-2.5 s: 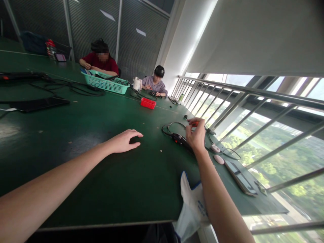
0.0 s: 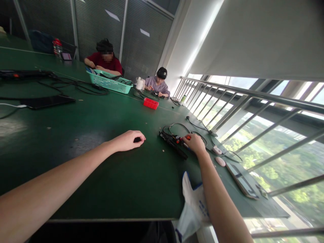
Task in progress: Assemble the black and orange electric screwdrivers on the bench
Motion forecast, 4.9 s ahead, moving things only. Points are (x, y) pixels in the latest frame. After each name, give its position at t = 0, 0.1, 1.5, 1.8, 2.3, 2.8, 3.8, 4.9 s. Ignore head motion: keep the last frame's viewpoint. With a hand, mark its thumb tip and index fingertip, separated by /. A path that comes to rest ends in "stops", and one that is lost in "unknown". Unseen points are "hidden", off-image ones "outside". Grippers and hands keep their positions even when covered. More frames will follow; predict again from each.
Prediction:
black and orange corded electric screwdriver: (189, 146) (189, 146) (189, 146) (189, 146) (189, 146) (189, 146) (189, 146) (177, 139)
small orange-handled manual screwdriver: (187, 138) (187, 138) (185, 138) (185, 138) (187, 137) (187, 137) (194, 138) (176, 139)
black plastic housing cover: (173, 144) (172, 146) (173, 145) (173, 144) (172, 145) (173, 145) (188, 135) hidden
left hand: (144, 143)/(143, 144) (144, 143)/(143, 143) (144, 143)/(145, 141) (144, 143)/(145, 141) (144, 143)/(145, 141) (144, 143)/(145, 141) (144, 166)/(152, 142) (153, 141)/(152, 142)
right hand: (183, 138)/(185, 140) (183, 138)/(185, 140) (183, 139)/(185, 140) (184, 138)/(185, 140) (185, 138)/(186, 139) (185, 137)/(186, 138) (187, 141)/(190, 135) (171, 140)/(171, 132)

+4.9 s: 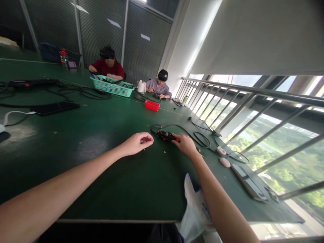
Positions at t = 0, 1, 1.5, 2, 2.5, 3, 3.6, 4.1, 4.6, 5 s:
black and orange corded electric screwdriver: (175, 140) (156, 140) stops
small orange-handled manual screwdriver: (178, 140) (164, 144) (156, 146) (162, 141) (159, 143) (144, 154) (164, 137) (161, 138) stops
left hand: (154, 143)/(153, 143) (144, 140)/(149, 131) (144, 141)/(149, 132) (145, 144)/(149, 134) (146, 143)/(149, 133) (144, 142)/(149, 134) (146, 146)/(150, 135) stops
right hand: (173, 141)/(172, 133) (152, 145)/(149, 144) (153, 144)/(153, 143) (157, 140)/(156, 138) (154, 141)/(152, 140) (134, 158)/(133, 152) (160, 136)/(158, 134) (155, 137)/(155, 136) (154, 142)/(153, 139) (155, 141)/(153, 138)

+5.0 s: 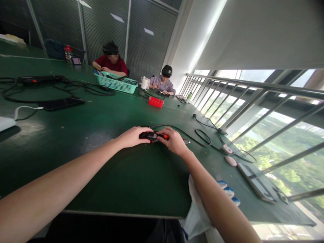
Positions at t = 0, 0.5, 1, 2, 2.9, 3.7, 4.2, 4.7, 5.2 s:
small orange-handled manual screwdriver: (165, 136) (165, 137) (165, 136) (151, 146) (155, 143) (172, 132) (165, 132) stops
left hand: (151, 142)/(153, 132) (151, 143)/(154, 133) (150, 143)/(154, 133) (143, 134)/(146, 134) (147, 143)/(148, 143) (147, 136)/(146, 136) stops
right hand: (159, 138)/(157, 135) (160, 139)/(158, 135) (160, 139)/(159, 135) (144, 147)/(144, 146) (149, 140)/(150, 141) (168, 131)/(170, 128) (161, 133)/(163, 129) stops

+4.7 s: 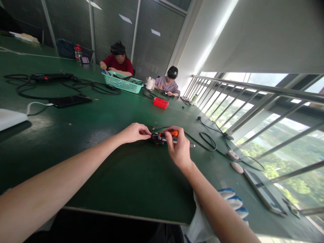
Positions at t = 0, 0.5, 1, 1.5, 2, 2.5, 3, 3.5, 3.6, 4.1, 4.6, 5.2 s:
small orange-handled manual screwdriver: (171, 134) (170, 134) (170, 135) (169, 134) (176, 133) (183, 132) (182, 134) (179, 133) (178, 133) (168, 136) (166, 131) (179, 131)
right hand: (167, 134)/(169, 131) (165, 135)/(169, 131) (165, 135)/(169, 131) (165, 135)/(168, 132) (172, 132)/(177, 128) (179, 130)/(186, 125) (177, 133)/(182, 129) (174, 136)/(177, 128) (174, 134)/(178, 129) (163, 134)/(168, 130) (163, 136)/(166, 128) (176, 130)/(179, 127)

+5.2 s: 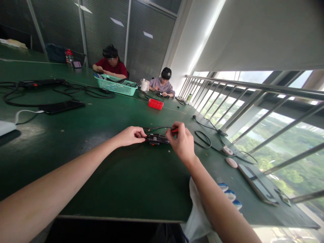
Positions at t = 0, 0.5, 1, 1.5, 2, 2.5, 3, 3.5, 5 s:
small orange-handled manual screwdriver: (173, 131) (175, 134) (171, 132) (162, 134) (173, 131) (174, 131) (173, 129) (171, 135) (176, 130)
right hand: (170, 131)/(172, 127) (170, 133)/(174, 131) (166, 134)/(170, 128) (158, 135)/(161, 130) (168, 131)/(172, 129) (171, 130)/(173, 129) (169, 131)/(174, 126) (167, 135)/(169, 130) (173, 130)/(176, 127)

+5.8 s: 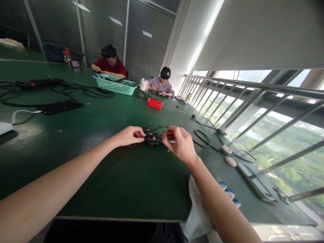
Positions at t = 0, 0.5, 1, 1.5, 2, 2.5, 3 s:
small orange-handled manual screwdriver: (170, 135) (173, 134) (160, 137) (160, 135) (177, 131) (173, 129) (175, 132)
right hand: (167, 136)/(168, 132) (167, 134)/(171, 130) (157, 137)/(159, 134) (157, 137)/(159, 133) (172, 130)/(177, 127) (169, 132)/(172, 126) (170, 133)/(173, 130)

